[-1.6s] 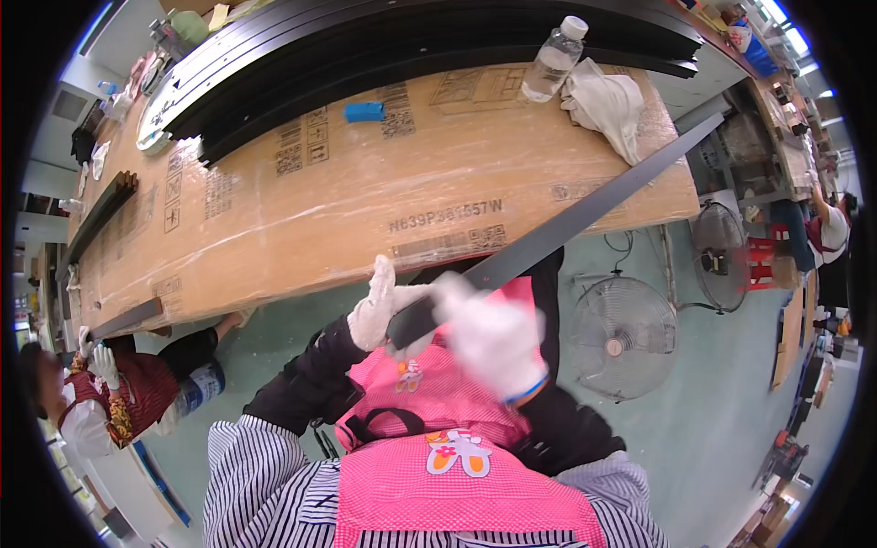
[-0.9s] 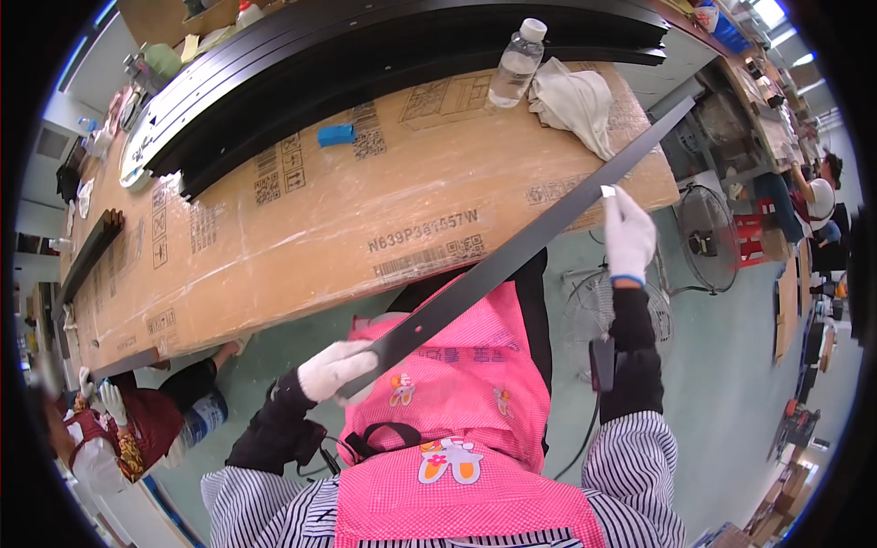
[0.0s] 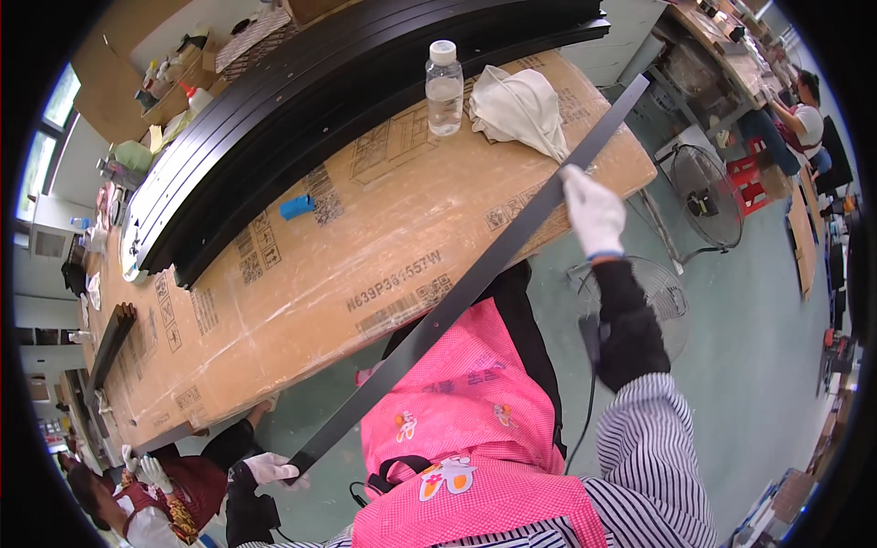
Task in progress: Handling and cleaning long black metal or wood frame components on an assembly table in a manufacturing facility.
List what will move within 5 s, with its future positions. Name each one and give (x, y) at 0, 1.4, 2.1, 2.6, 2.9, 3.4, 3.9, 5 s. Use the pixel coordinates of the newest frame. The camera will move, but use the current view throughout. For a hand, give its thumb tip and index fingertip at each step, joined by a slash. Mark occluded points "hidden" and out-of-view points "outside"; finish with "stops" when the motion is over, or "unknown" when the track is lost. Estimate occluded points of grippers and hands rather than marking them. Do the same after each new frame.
long black strip with holes: (466, 292) (435, 315) (407, 338) (409, 336) (404, 339) (467, 332) (580, 321) (671, 192)
small black-handled blade: (565, 171) (607, 153) (602, 145) (599, 139) (621, 160) stops
left hand: (297, 472)/(304, 476) (323, 445)/(315, 414) (296, 467)/(285, 437) (292, 467)/(280, 443) (299, 467)/(287, 446) (314, 468)/(302, 460) (315, 436)/(305, 426) (443, 375)/(433, 359)
right hand: (569, 183)/(568, 174) (608, 159)/(604, 154) (499, 263)/(489, 257) (601, 143)/(604, 137) (572, 225)/(564, 230) (550, 249)/(537, 262) (773, 210)/(754, 200) (519, 298)/(505, 306)

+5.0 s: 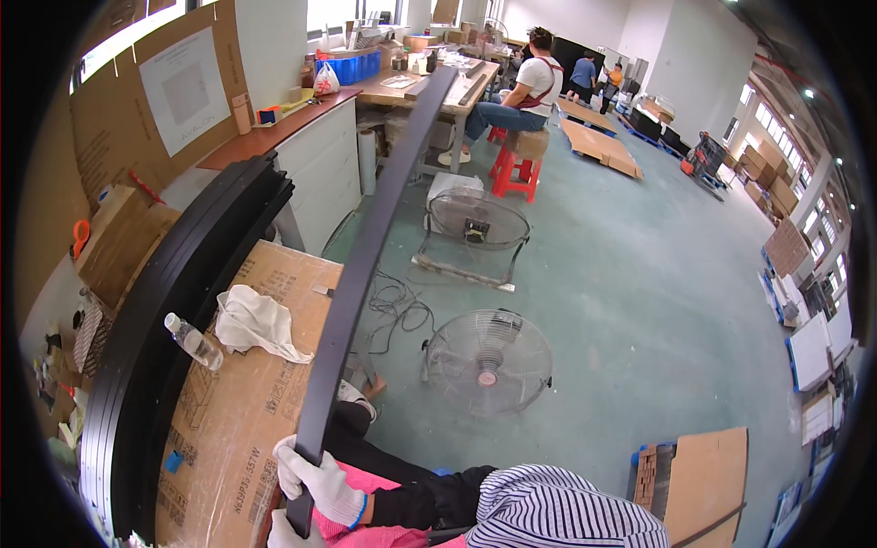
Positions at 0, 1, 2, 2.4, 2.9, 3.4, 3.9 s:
long black strip with holes: (349, 295) (370, 419) (376, 430) (375, 438) (379, 418) (334, 424) (311, 458)
left hand: (309, 521)/(293, 514) outside outside outside outside outside outside
right hand: (280, 449)/(279, 458) (425, 254)/(431, 272) (426, 331)/(413, 339) (413, 354)/(402, 359) (392, 378)/(380, 386) (356, 306)/(340, 311) (295, 415)/(289, 404)

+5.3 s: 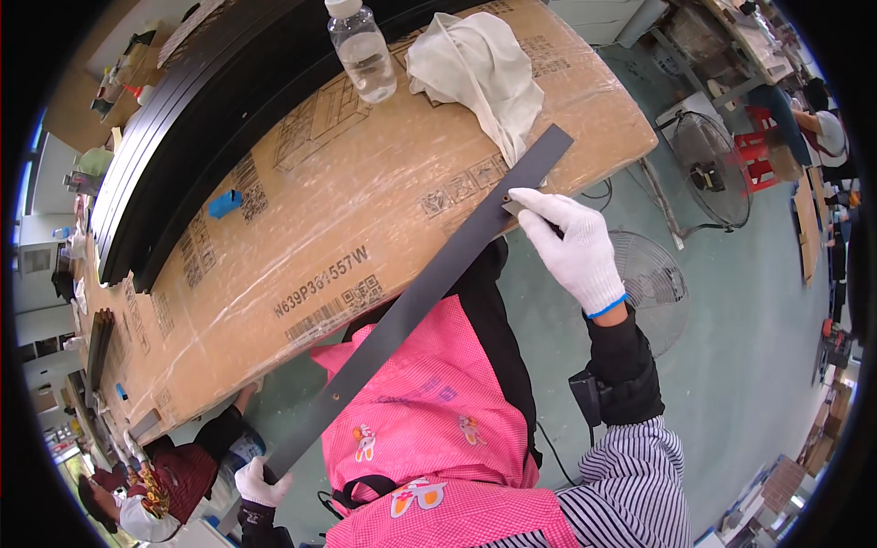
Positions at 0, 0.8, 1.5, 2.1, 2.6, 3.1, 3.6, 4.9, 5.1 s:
long black strip with holes: (377, 349) (374, 356) (377, 353) (371, 356) (377, 348) (378, 347) (376, 343) hidden (163, 18)
small black-handled blade: (518, 210) (511, 224) (505, 216) (499, 209) (481, 257) hidden hidden (544, 43) (528, 64)
left hand: (291, 474)/(270, 465) (292, 472)/(272, 463) (292, 467)/(274, 457) (296, 460)/(274, 451) (298, 457)/(279, 447) (298, 461)/(277, 448) (300, 458)/(278, 449) (196, 189)/(178, 161) (207, 183)/(191, 169)
right hand: (528, 215)/(522, 194) (519, 226)/(512, 207) (507, 248)/(497, 232) (498, 226)/(491, 204) (499, 255)/(486, 242) (574, 129)/(572, 115) (411, 405)/(401, 380) (536, 36)/(520, 51) (495, 146)/(498, 148)

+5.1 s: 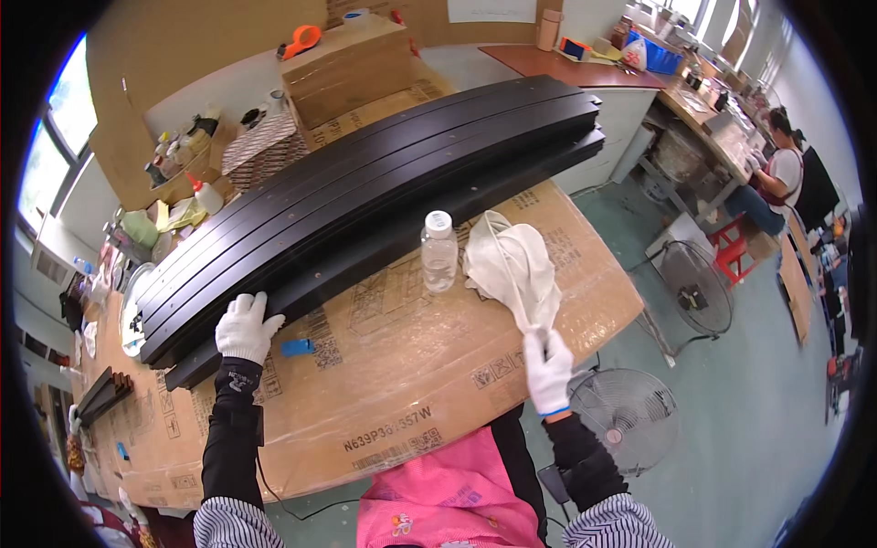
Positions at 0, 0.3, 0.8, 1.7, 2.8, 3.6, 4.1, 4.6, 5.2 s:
long black strip with holes: (370, 251) (447, 246) (503, 300) stops
small black-handled blade: (559, 266) (539, 297) (504, 347) hidden (489, 338) hidden hidden hidden (518, 479)
left hand: (282, 317)/(268, 299) (288, 305)/(280, 296) (308, 343)/(292, 319) (337, 441)/(322, 424) unknown
right hand: (532, 334)/(533, 333) (511, 352)/(519, 344) (496, 350)/(509, 342) (484, 346)/(496, 343) (488, 345)/(500, 341) (507, 465)/(507, 456) unknown

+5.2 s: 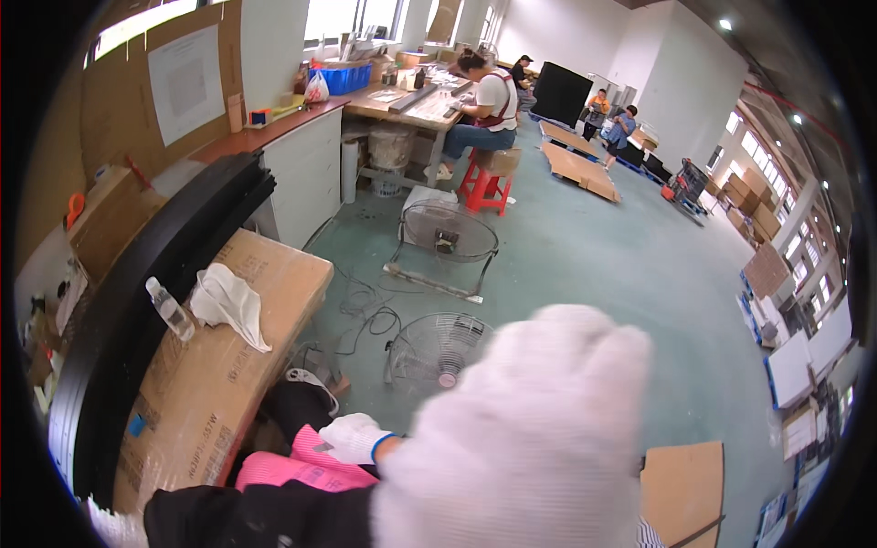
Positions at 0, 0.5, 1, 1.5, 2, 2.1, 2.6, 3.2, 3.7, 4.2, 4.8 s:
small black-handled blade: (323, 447) hidden hidden hidden (181, 468) (186, 465) (196, 485) (166, 536) hidden hidden hidden
left hand: (575, 443)/(604, 350) (395, 452)/(407, 347) (226, 487)/(230, 471) (154, 523)/(146, 508) (159, 517)/(165, 515) (155, 502)/(162, 498) (143, 489)/(151, 484) unknown
right hand: (335, 452)/(340, 447) (326, 457)/(335, 454) (284, 455)/(291, 452) (187, 498)/(179, 494) (175, 474)/(186, 477) (179, 469)/(192, 478) (186, 487)/(201, 493) (171, 547)/(179, 547) unknown

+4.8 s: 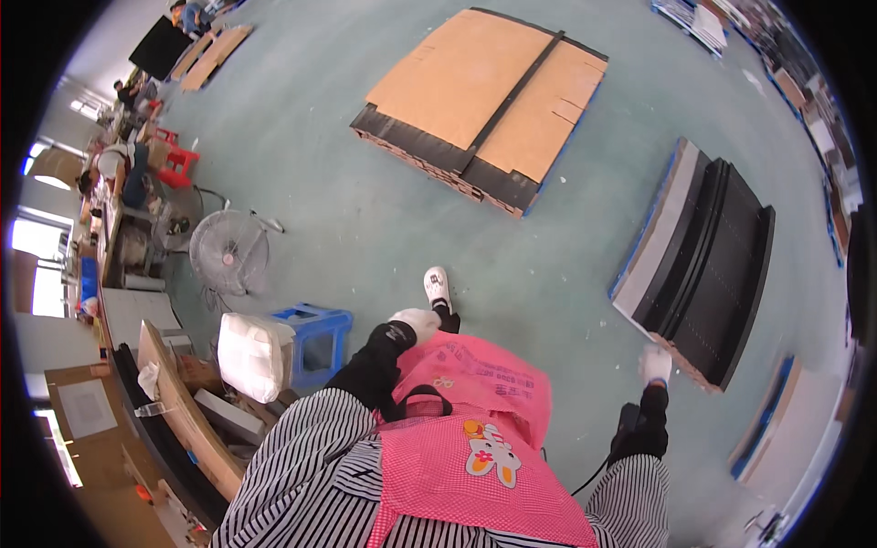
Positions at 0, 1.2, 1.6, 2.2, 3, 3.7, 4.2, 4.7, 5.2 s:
long black strip: (514, 93) (505, 91) (501, 72) (456, 58) (247, 322) (186, 436) (195, 484) (201, 522) outside
left hand: (435, 327)/(436, 326) (470, 173)/(460, 165) (474, 140)/(463, 135) (414, 241)/(399, 226) (415, 424)/(395, 434) (287, 468)/(285, 477) (279, 494)/(277, 496) (256, 508)/(256, 517) (161, 546)/(163, 542)
right hand: (646, 346)/(643, 348) (494, 225)/(496, 223) (505, 112)/(496, 114) (473, 89)/(455, 99) (262, 270)/(270, 299) (204, 390)/(216, 397) (202, 407)/(210, 402) (195, 408)/(206, 414) (197, 422)/(205, 424)

